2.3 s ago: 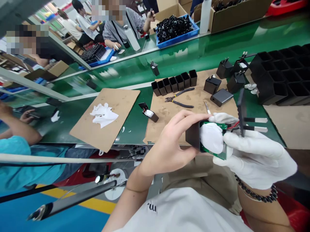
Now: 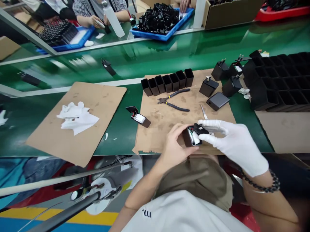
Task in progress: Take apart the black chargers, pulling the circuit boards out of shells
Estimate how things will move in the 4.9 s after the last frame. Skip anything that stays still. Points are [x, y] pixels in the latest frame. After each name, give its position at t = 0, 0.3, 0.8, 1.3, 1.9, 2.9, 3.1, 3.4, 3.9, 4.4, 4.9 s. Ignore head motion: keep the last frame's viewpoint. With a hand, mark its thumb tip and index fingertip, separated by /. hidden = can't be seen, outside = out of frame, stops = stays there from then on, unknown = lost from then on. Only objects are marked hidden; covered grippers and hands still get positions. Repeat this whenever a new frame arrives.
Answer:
black charger shell: [189, 137] [194, 133] [195, 132] [192, 131] [196, 127] [202, 127] [213, 117] [214, 111] [199, 36] [182, 47] [162, 61]
circuit board with plug cap: hidden hidden hidden hidden [205, 61] [205, 61] [205, 61] [205, 61] [205, 61] [163, 60] [143, 17]
left hand: [197, 147]/[194, 126] [196, 137]/[196, 123] [193, 139]/[194, 123] [190, 140]/[184, 122] [178, 136]/[179, 123] [180, 130]/[190, 126] [170, 135]/[178, 132] [166, 137]/[172, 135] [164, 136]/[171, 133] [158, 143]/[164, 140] [144, 87]/[141, 72]
right hand: [199, 135]/[196, 124] [198, 130]/[200, 124] [198, 133]/[198, 127] [194, 133]/[191, 126] [197, 131]/[193, 124] [201, 126]/[201, 122] [218, 110]/[206, 111] [220, 109]/[207, 108] [197, 47]/[205, 39] [175, 71]/[174, 62] [166, 53]/[167, 46]

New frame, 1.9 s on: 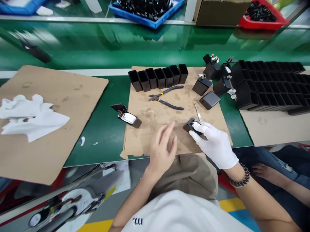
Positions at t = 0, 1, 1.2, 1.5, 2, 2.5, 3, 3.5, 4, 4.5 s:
black charger shell: [192, 127] [198, 127] [212, 118] [214, 111] [210, 25] [194, 35] [172, 48] stops
black charger shell: [135, 81] [135, 81] [135, 81] [135, 81] [135, 81] [135, 81] [135, 81] [118, 64] [161, 130] [187, 160]
circuit board with plug cap: [211, 59] [211, 59] [211, 59] [211, 59] [211, 59] [158, 50] outside [190, 135] [193, 131] [235, 168]
left hand: [174, 137]/[176, 123] [176, 130]/[186, 125] [165, 136]/[174, 132] [160, 137]/[168, 135] [159, 137]/[167, 134] [153, 146]/[161, 143] [134, 80]/[129, 62] [136, 77]/[119, 52] [170, 139]/[158, 119] [202, 175]/[192, 145]
right hand: [193, 131]/[189, 123] [197, 125]/[197, 121] [214, 110]/[202, 110] [217, 109]/[206, 107] [193, 41]/[201, 34] [168, 65]/[166, 55] [161, 42]/[161, 34] [192, 135]/[186, 127] [189, 136]/[184, 133] [243, 191]/[262, 168]

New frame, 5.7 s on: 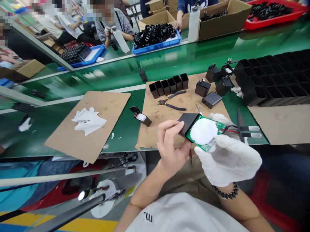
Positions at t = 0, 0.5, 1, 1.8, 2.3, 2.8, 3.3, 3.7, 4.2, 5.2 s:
black charger shell: [188, 124] [186, 122] [188, 121] [184, 130] [187, 126] [182, 126] [180, 123] [179, 125] [184, 122] [199, 105]
circuit board with plug cap: [204, 132] [198, 130] [197, 129] [184, 128] [190, 122] hidden hidden hidden hidden hidden
left hand: [189, 133]/[185, 125] [189, 132]/[184, 124] [188, 131]/[184, 122] [191, 141]/[175, 134] [195, 132]/[185, 134] [182, 134]/[183, 136] [171, 130]/[170, 128] [175, 124]/[180, 120] [163, 131]/[166, 125] [163, 131]/[167, 129]
right hand: [194, 144]/[214, 139] [193, 141]/[207, 132] [190, 144]/[195, 133] [197, 128]/[192, 119] [195, 123]/[194, 120] [186, 128]/[182, 123] [183, 129]/[177, 125] [182, 130]/[177, 126] [183, 127]/[181, 125] [206, 103]/[201, 100]

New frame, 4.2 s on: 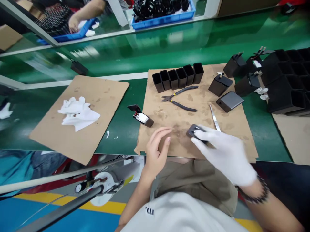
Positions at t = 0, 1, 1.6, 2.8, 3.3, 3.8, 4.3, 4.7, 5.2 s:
black charger shell: [196, 133] [218, 114] [215, 41] [238, 26] stops
black charger with loose cap: [254, 64] [254, 64] [254, 64] [254, 64] [256, 67] [264, 82] [289, 131] [297, 112] [277, 118]
left hand: [168, 138]/[172, 132] [167, 138]/[172, 137] [164, 137]/[169, 134] [220, 139]/[209, 119] [203, 152]/[198, 144] [202, 153]/[199, 144] [304, 167]/[307, 105] [229, 134]/[229, 116] [212, 130]/[215, 122]
right hand: [194, 138]/[191, 134] [231, 115]/[223, 108] [213, 38]/[215, 36] unknown

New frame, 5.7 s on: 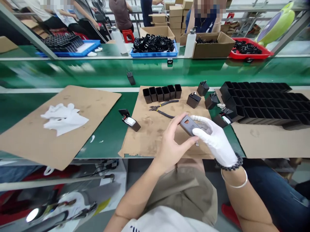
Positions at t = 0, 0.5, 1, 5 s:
black charger: [189, 126] [172, 138] [172, 155] [148, 142]
left hand: [195, 136]/[186, 113] [184, 147]/[180, 130] [180, 158]/[182, 154] [146, 147]/[143, 134]
right hand: [191, 126]/[192, 117] [187, 146]/[184, 132] [183, 152]/[180, 150] unknown

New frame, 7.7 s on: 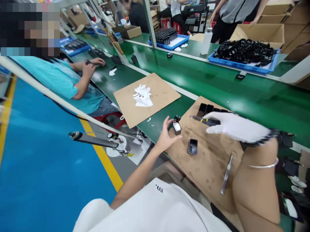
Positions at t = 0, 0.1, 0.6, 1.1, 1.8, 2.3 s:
yellow and grey cutting pliers: [204, 121] [203, 127] [205, 129] stops
black charger with open cap: [176, 127] [177, 126] [178, 129] [173, 133] [190, 141] [198, 151]
left hand: [182, 135]/[171, 118] [182, 133]/[177, 120] [179, 136]/[180, 126] [175, 139]/[178, 127] [190, 146]/[200, 134] [195, 151]/[207, 142]
right hand: [206, 128]/[204, 124] [205, 131]/[204, 130] [181, 127]/[179, 123] [178, 131]/[181, 127] [192, 149]/[194, 145] [194, 155]/[203, 153]

